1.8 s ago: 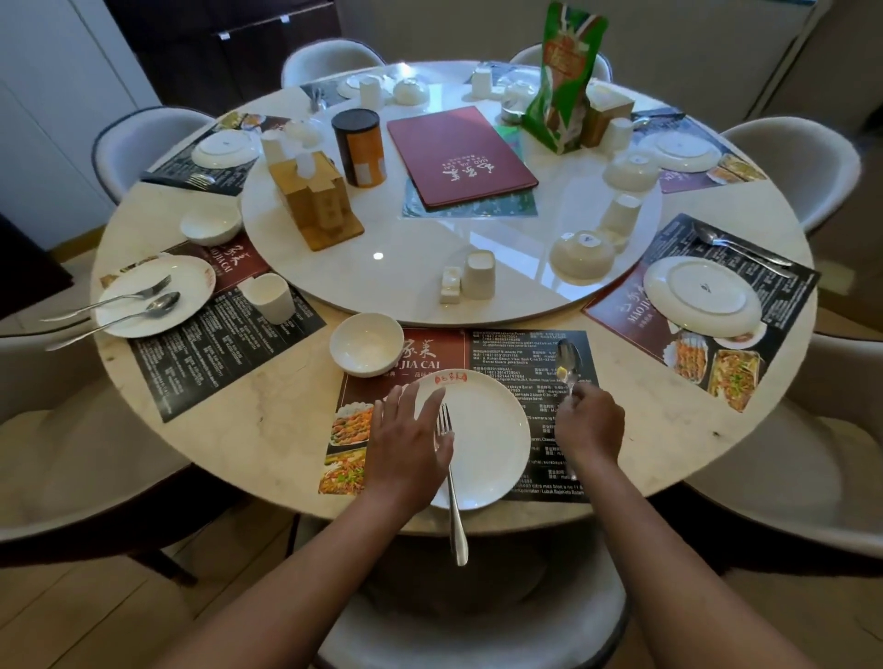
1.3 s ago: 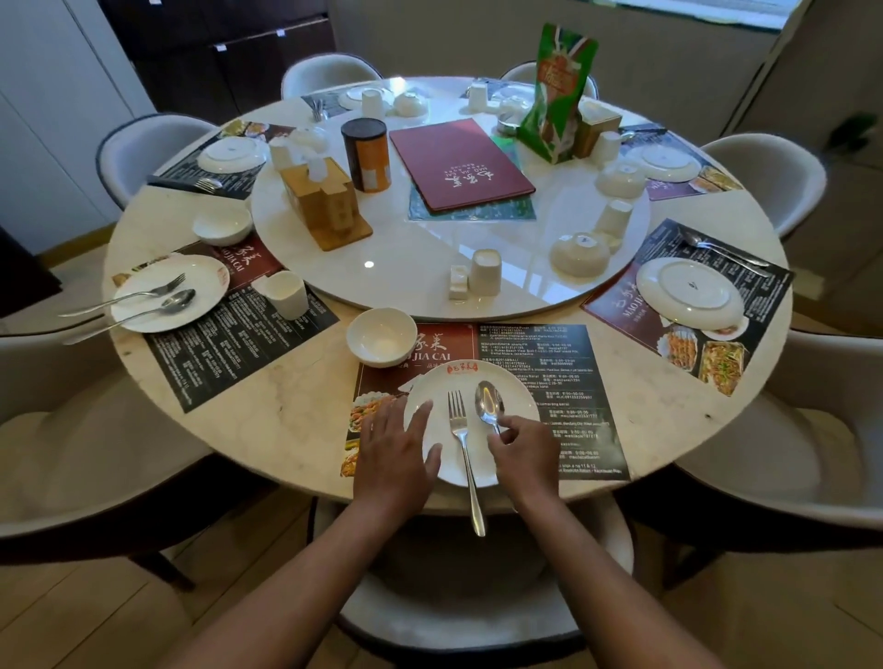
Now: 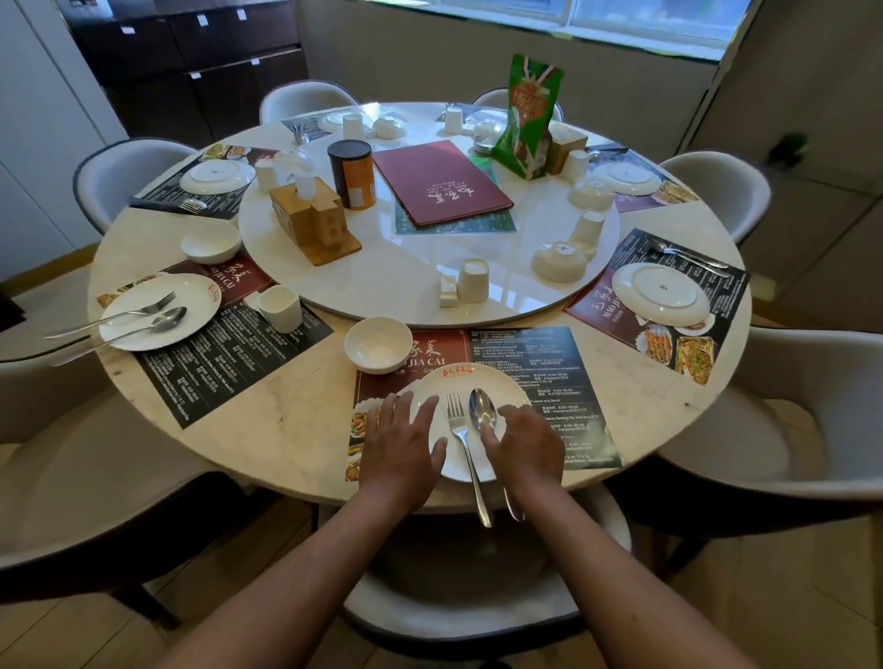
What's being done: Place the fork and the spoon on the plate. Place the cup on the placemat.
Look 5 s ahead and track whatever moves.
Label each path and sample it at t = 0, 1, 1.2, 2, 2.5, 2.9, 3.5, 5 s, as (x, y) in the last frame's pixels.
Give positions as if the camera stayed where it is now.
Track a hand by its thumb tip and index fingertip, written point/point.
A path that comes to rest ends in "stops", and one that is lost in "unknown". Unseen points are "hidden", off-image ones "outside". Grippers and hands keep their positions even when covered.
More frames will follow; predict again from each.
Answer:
white ceramic chopstick rest: (448, 290) (448, 290) (450, 285) (502, 339) (525, 342) (520, 345) stops
left hand: (444, 433)/(433, 389) (461, 292)/(442, 288) (456, 294)/(439, 291) (522, 344)/(492, 330) (522, 324)/(510, 338) (512, 330)/(499, 339) (536, 348)/(498, 334) (471, 301)/(436, 283)
right hand: (485, 417)/(499, 410) (510, 320)/(507, 308) (520, 327)/(508, 309) (564, 367)/(551, 345) (571, 363)/(553, 345) (560, 354)/(541, 332) (562, 357)/(542, 332) (481, 282)/(454, 261)

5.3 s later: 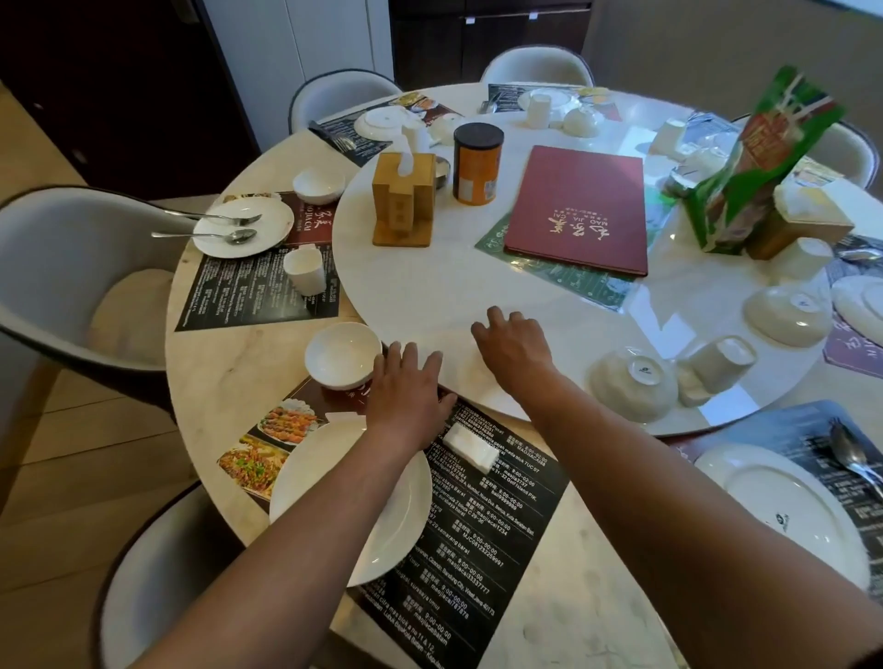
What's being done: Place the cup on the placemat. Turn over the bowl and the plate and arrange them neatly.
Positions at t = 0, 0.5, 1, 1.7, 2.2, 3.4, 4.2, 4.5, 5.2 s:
small white cup: hidden (535, 446) (524, 465) stops
small white bowl: (633, 383) (633, 383) (633, 383) (633, 383) (633, 383) (634, 394) (638, 469) (640, 479) (645, 477)
left hand: (455, 389)/(436, 346) (469, 439)/(457, 392) (467, 452)/(456, 401) (468, 450)/(457, 396) (532, 473)/(526, 401) (641, 427)/(654, 405) (605, 468)/(598, 446) (618, 472)/(603, 464) (603, 491)/(611, 469)
right hand: (501, 350)/(488, 330) (507, 464)/(546, 429) (506, 490)/(529, 440) (496, 488)/(536, 423) (582, 478)/(616, 441) (696, 517)/(730, 479) (706, 527)/(742, 481) (713, 540)/(744, 493) (719, 549)/(751, 501)

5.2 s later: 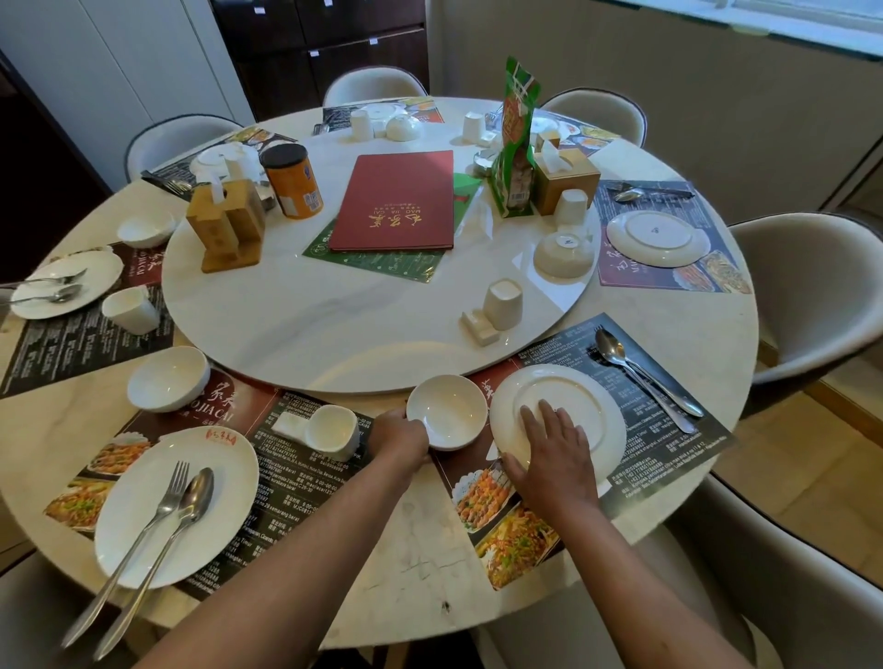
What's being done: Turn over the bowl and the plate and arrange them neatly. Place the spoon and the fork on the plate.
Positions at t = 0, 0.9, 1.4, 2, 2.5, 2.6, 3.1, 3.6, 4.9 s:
white plate with red logo: (559, 425) (559, 425) (554, 424) (573, 438) (580, 441) (580, 447) (585, 464) stops
left hand: (408, 431)/(420, 412) (551, 486)/(551, 420) (563, 488)/(552, 417) (556, 486)/(571, 425) (535, 444)/(536, 429) (535, 455)/(534, 442) (546, 482)/(532, 480) (540, 484)/(515, 483) (549, 458)/(513, 439)
right hand: (504, 450)/(527, 405) (577, 442)/(609, 415) (588, 414)/(632, 428) (597, 422)/(631, 430) (661, 465)/(654, 491) (642, 490)/(637, 495) (661, 504)/(650, 476) (653, 487)/(642, 463) (667, 441)/(669, 443)

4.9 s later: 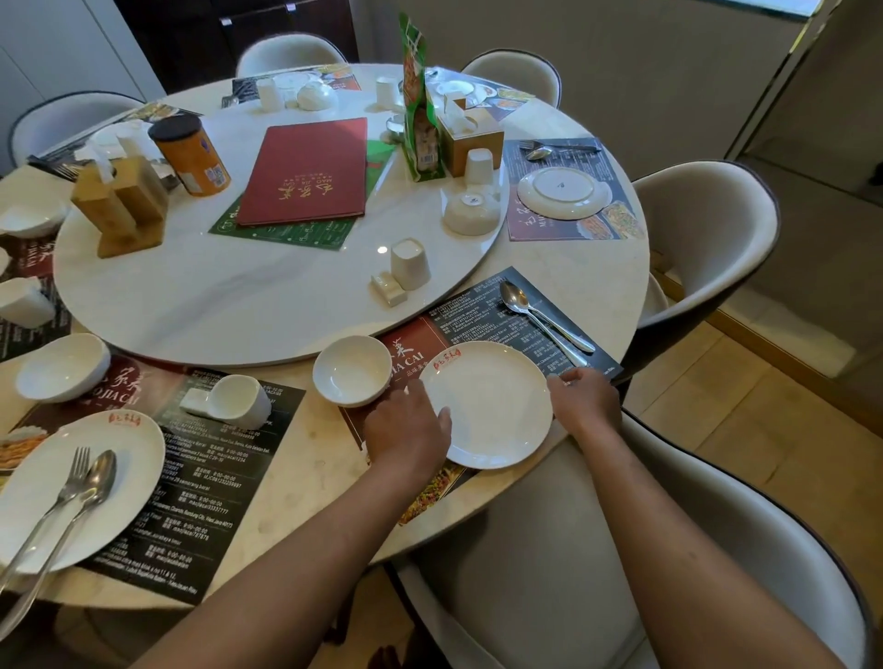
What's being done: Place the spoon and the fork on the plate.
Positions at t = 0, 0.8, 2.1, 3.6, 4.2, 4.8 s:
metal spoon: (541, 316) (529, 323) (516, 415) (520, 422) stops
metal fork: (546, 331) (546, 331) (546, 331) (536, 316) (514, 376) (478, 427)
left hand: (445, 401)/(414, 388) (461, 386)/(438, 344) (454, 421)/(431, 373) (467, 399)/(444, 356) (442, 427)/(419, 382) (423, 435)/(403, 386)
right hand: (555, 375)/(560, 377) (556, 338)/(540, 336) (519, 428)/(516, 414) (557, 330)/(541, 330) (517, 394)/(513, 380) (489, 440)/(481, 426)

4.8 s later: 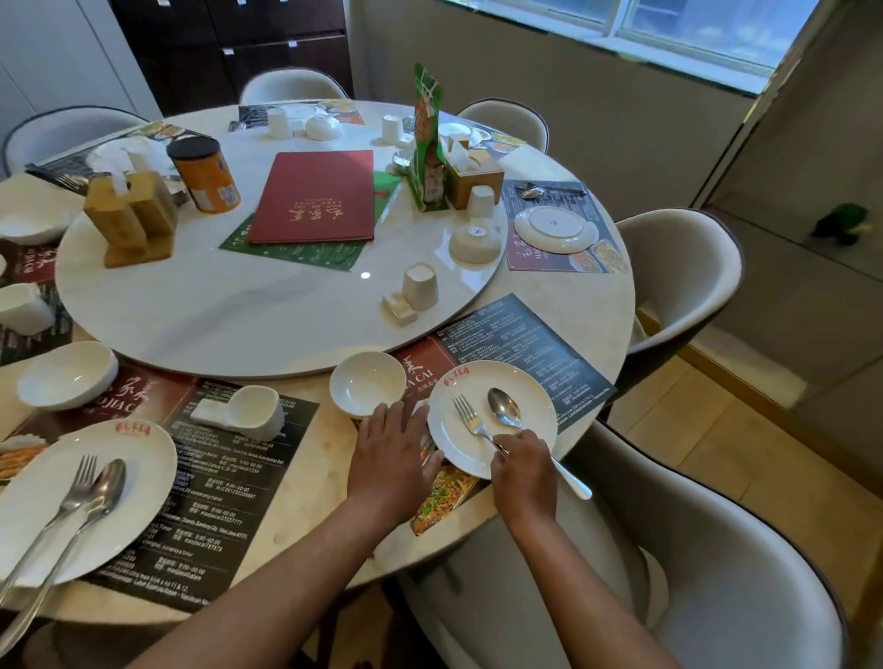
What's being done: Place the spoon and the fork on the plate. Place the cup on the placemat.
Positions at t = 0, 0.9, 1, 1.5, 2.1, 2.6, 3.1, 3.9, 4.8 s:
white ceramic chopstick rest: (399, 308) (399, 308) (399, 308) (399, 308) (417, 322) (487, 319) (492, 328) stops
small white cup: (419, 284) (419, 284) (419, 284) (419, 284) (419, 284) (419, 284) (419, 284) (419, 284) (459, 264)
left hand: (442, 446)/(422, 399) (413, 348)/(397, 337) (409, 328)/(391, 320) (382, 313)/(394, 280) (422, 328)/(401, 318) (490, 322)/(469, 317) (496, 334)/(476, 326) (419, 310)/(403, 302) (427, 310)/(408, 287)
right hand: (502, 452)/(493, 439) (486, 388)/(490, 377) (483, 372)/(487, 360) (476, 360)/(479, 347) (483, 342)/(486, 334) (532, 358)/(535, 344) (531, 361)/(536, 346) (477, 326)/(488, 313) (446, 272)/(473, 248)

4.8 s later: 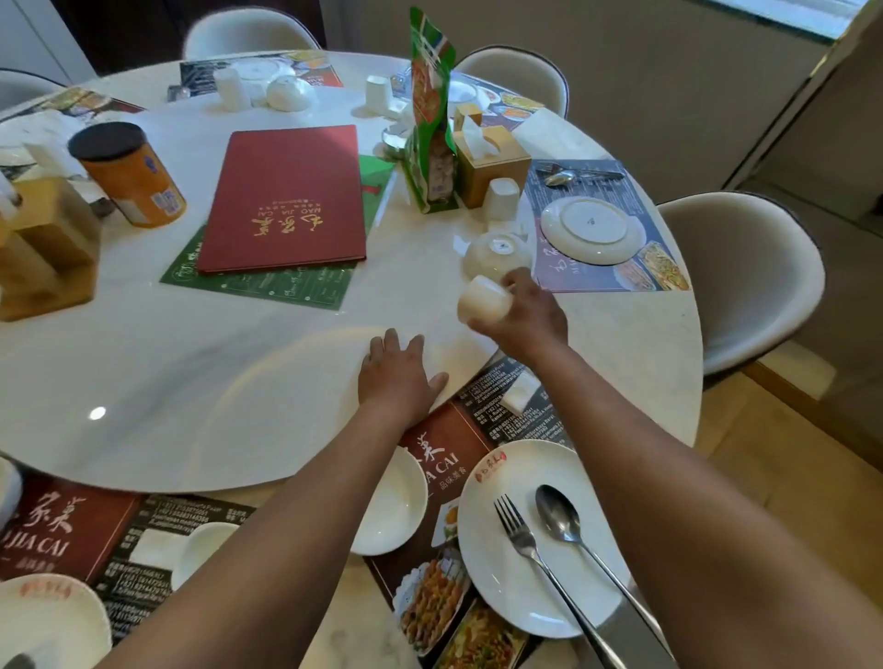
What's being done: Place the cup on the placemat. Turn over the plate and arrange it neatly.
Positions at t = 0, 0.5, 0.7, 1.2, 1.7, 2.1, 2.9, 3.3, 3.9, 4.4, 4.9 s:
small white cup: (484, 303) (554, 330) (551, 338) (559, 343) stops
left hand: (445, 369)/(416, 333) (484, 354)/(468, 326) (477, 352)/(468, 325) (480, 348)/(471, 321) (479, 351)/(469, 323) (487, 361)/(473, 323) (588, 601)/(558, 548) (580, 635)/(552, 639) (599, 655)/outside outside (642, 650)/(579, 621)
right hand: (470, 321)/(504, 283) (537, 347)/(571, 320) (533, 356)/(568, 328) (542, 359)/(573, 335) (541, 364)/(572, 332) (563, 375)/(621, 330) (662, 585)/(669, 528) (667, 623)/(663, 585) (662, 595)/(646, 556) (694, 627)/(669, 570) (707, 590)/(688, 523)

